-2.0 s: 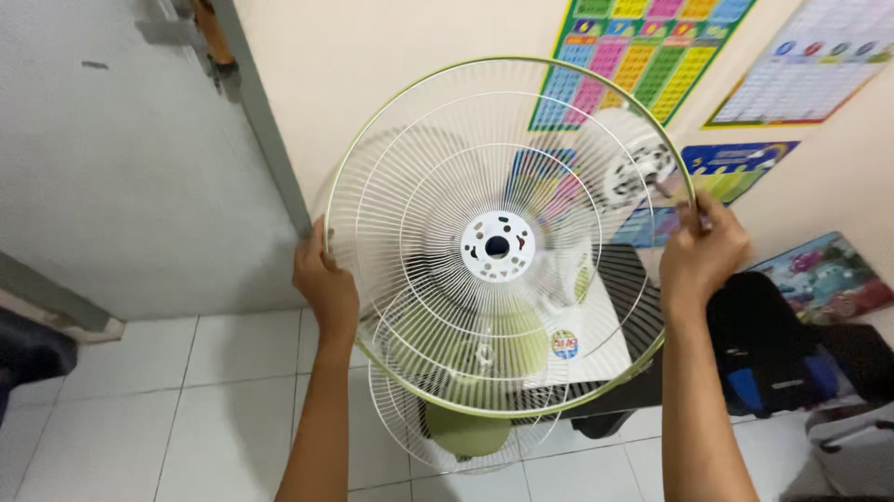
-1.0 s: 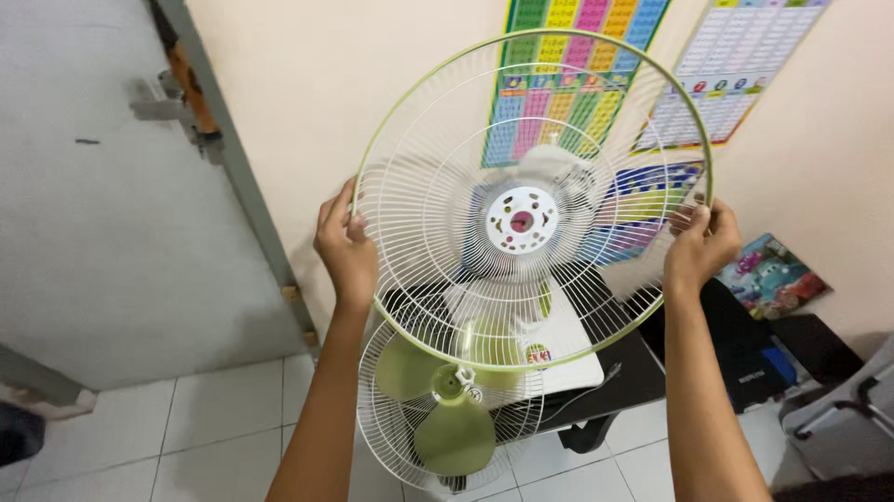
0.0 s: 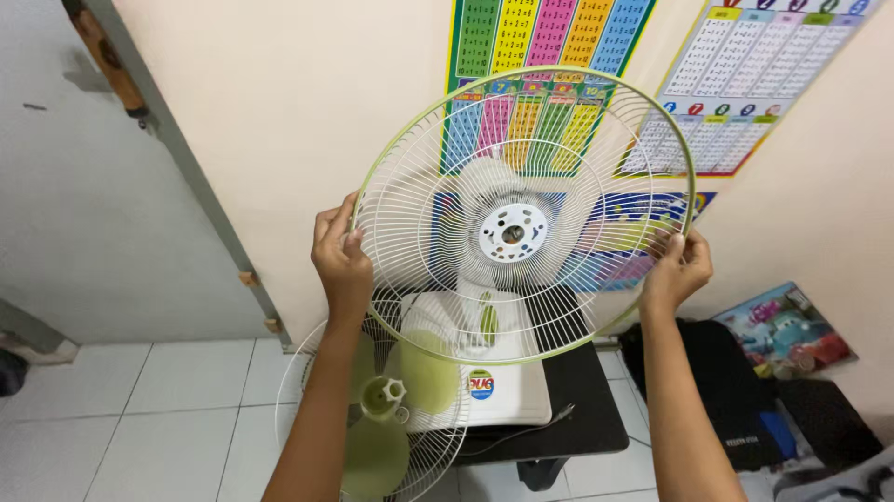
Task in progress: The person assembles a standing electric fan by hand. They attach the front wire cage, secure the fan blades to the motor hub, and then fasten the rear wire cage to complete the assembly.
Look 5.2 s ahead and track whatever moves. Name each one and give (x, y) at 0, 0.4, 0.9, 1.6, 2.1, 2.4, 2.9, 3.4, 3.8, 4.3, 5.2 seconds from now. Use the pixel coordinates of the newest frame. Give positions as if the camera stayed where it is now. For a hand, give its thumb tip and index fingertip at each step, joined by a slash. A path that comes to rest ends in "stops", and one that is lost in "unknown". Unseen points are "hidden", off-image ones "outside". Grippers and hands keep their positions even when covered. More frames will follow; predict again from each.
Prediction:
green-rimmed wire fan cage: (515, 229) (518, 218) (518, 212) (520, 207) (517, 206) stops
left hand: (350, 222)/(356, 193) (364, 230)/(369, 186) (370, 233)/(367, 183) (470, 236)/(474, 204) (511, 227)/(518, 195) (509, 224)/(518, 193) (510, 231)/(515, 196) (406, 280)/(415, 259) (353, 320)/(367, 293) (319, 356)/(329, 333) (385, 406)/(383, 380)
right hand: (679, 235)/(676, 227) (665, 225)/(662, 217) (659, 214)/(656, 208) (587, 231)/(586, 206) (503, 225)/(521, 211) (503, 224)/(520, 214) (505, 230)/(529, 209) (536, 274)/(509, 260) (507, 302)/(484, 287) (430, 363)/(424, 347) (395, 409)/(406, 384)

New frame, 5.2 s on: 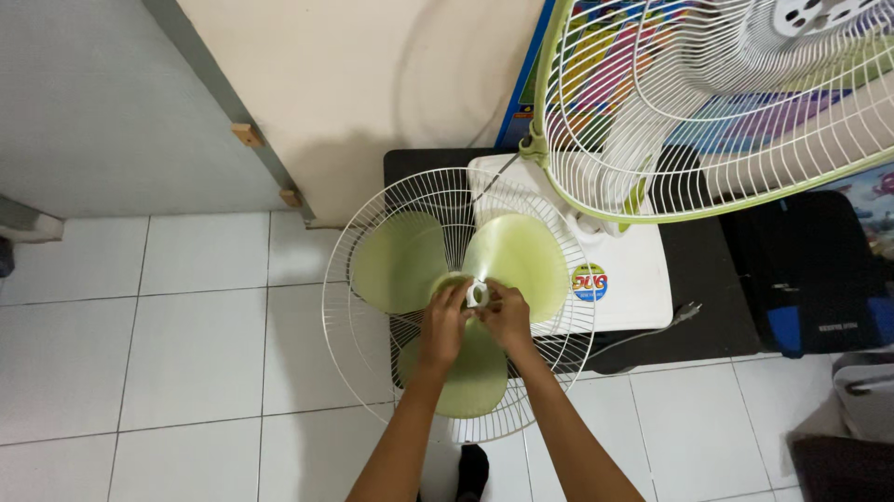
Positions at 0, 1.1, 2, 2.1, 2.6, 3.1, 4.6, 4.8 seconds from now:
white plastic lock nut: (478, 294) (565, 268) hidden hidden hidden outside outside outside
left hand: (472, 313)/(468, 278) (552, 301)/(548, 246) unknown
right hand: (476, 312)/(489, 281) (564, 277)/(569, 234) outside outside outside outside outside outside

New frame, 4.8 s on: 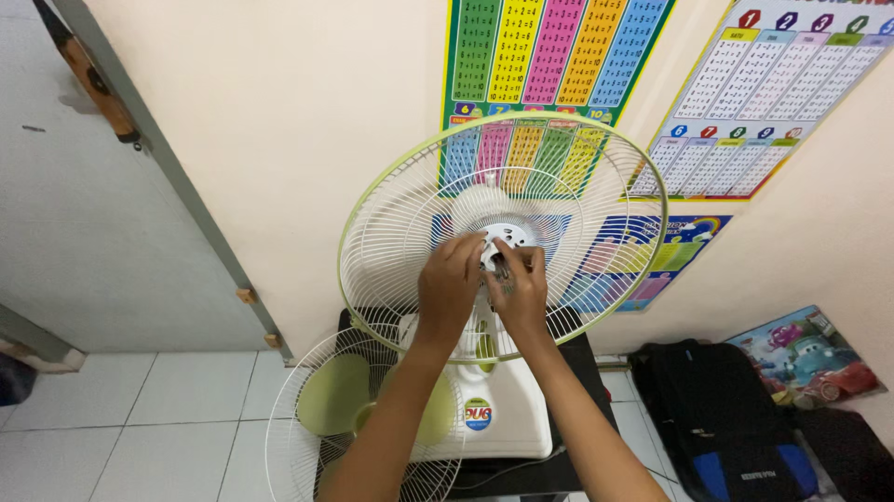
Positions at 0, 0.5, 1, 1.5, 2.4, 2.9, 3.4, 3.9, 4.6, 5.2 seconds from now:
left hand: (477, 251)/(478, 234) (411, 198)/(387, 155) (420, 212)/(407, 176) (477, 265)/(489, 241) (490, 257)/(494, 243) (487, 249)/(488, 238) (489, 270)/(483, 265) (492, 264)/(498, 243) stops
right hand: (485, 276)/(497, 238) (479, 265)/(508, 243) (470, 274)/(514, 235) (485, 274)/(497, 247) (510, 261)/(513, 244) (508, 259)/(510, 246) (509, 259)/(493, 247) (512, 262)/(515, 252) (513, 264)/(517, 246) (514, 262)/(514, 244)

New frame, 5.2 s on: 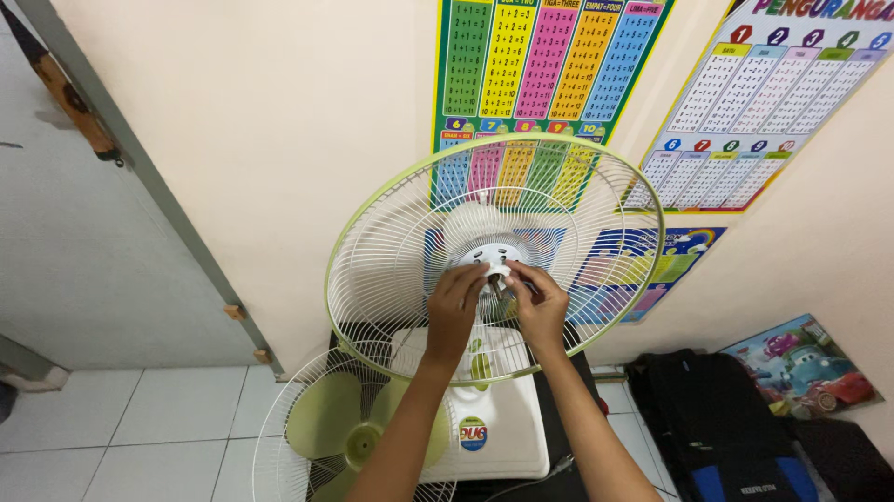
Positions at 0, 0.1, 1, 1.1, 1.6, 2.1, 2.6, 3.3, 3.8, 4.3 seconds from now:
left hand: (483, 282)/(485, 265) (483, 280)/(486, 264) (483, 273)/(493, 259) (485, 277)/(491, 260) (481, 279)/(482, 259) (478, 274)/(487, 253) (476, 281)/(470, 272) (481, 282)/(475, 283) (480, 281)/(474, 278) (483, 280)/(475, 273)
right hand: (508, 279)/(508, 262) (507, 280)/(508, 261) (504, 280)/(507, 270) (505, 280)/(506, 270) (506, 275)/(501, 260) (501, 282)/(503, 271) (502, 270)/(494, 258) (501, 273)/(481, 259) (499, 269)/(484, 259) (502, 270)/(498, 256)

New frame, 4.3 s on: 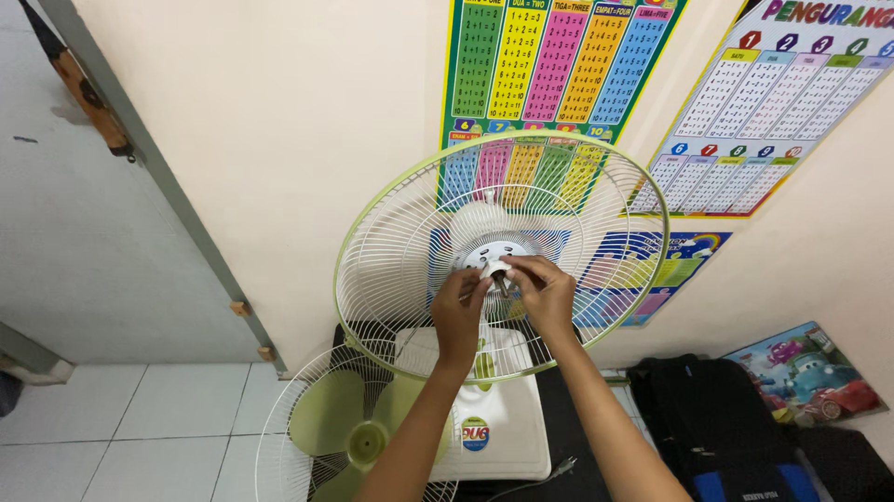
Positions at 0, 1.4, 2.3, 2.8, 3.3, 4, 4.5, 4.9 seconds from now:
left hand: (490, 281)/(482, 275) (492, 285)/(487, 274) (484, 287)/(493, 260) (488, 279)/(494, 259) (489, 284)/(484, 262) (491, 276)/(501, 257) (480, 277)/(485, 259) (487, 289)/(479, 277)
right hand: (509, 271)/(505, 258) (509, 279)/(509, 269) (504, 274)/(497, 259) (508, 283)/(510, 266) (510, 274)/(505, 259) (511, 286)/(506, 281) (511, 277)/(512, 267) (509, 279)/(508, 264)

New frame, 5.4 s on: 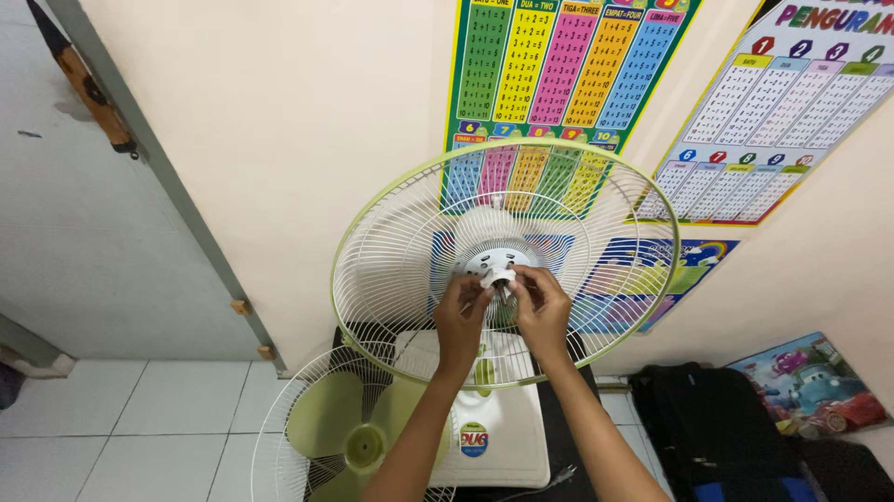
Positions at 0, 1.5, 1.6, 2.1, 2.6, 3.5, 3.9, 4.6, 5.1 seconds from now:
green-rimmed wire fan cage: (501, 264) (490, 277) (490, 277) (487, 275) (489, 273) (492, 275) (500, 266) stops
left hand: (491, 291)/(482, 284) (400, 216)/(379, 187) (392, 215)/(382, 182) (393, 218)/(385, 182) (395, 218)/(383, 180) (398, 225)/(382, 180) (473, 293)/(470, 274) (479, 297)/(480, 285) (478, 292)/(481, 278)
right hand: (513, 283)/(513, 267) (481, 299)/(496, 276) (484, 305)/(488, 281) (484, 277)/(508, 286) (483, 302)/(504, 276) (500, 285)/(517, 297) (511, 285)/(507, 270) (522, 290)/(510, 274) (538, 291)/(531, 277)

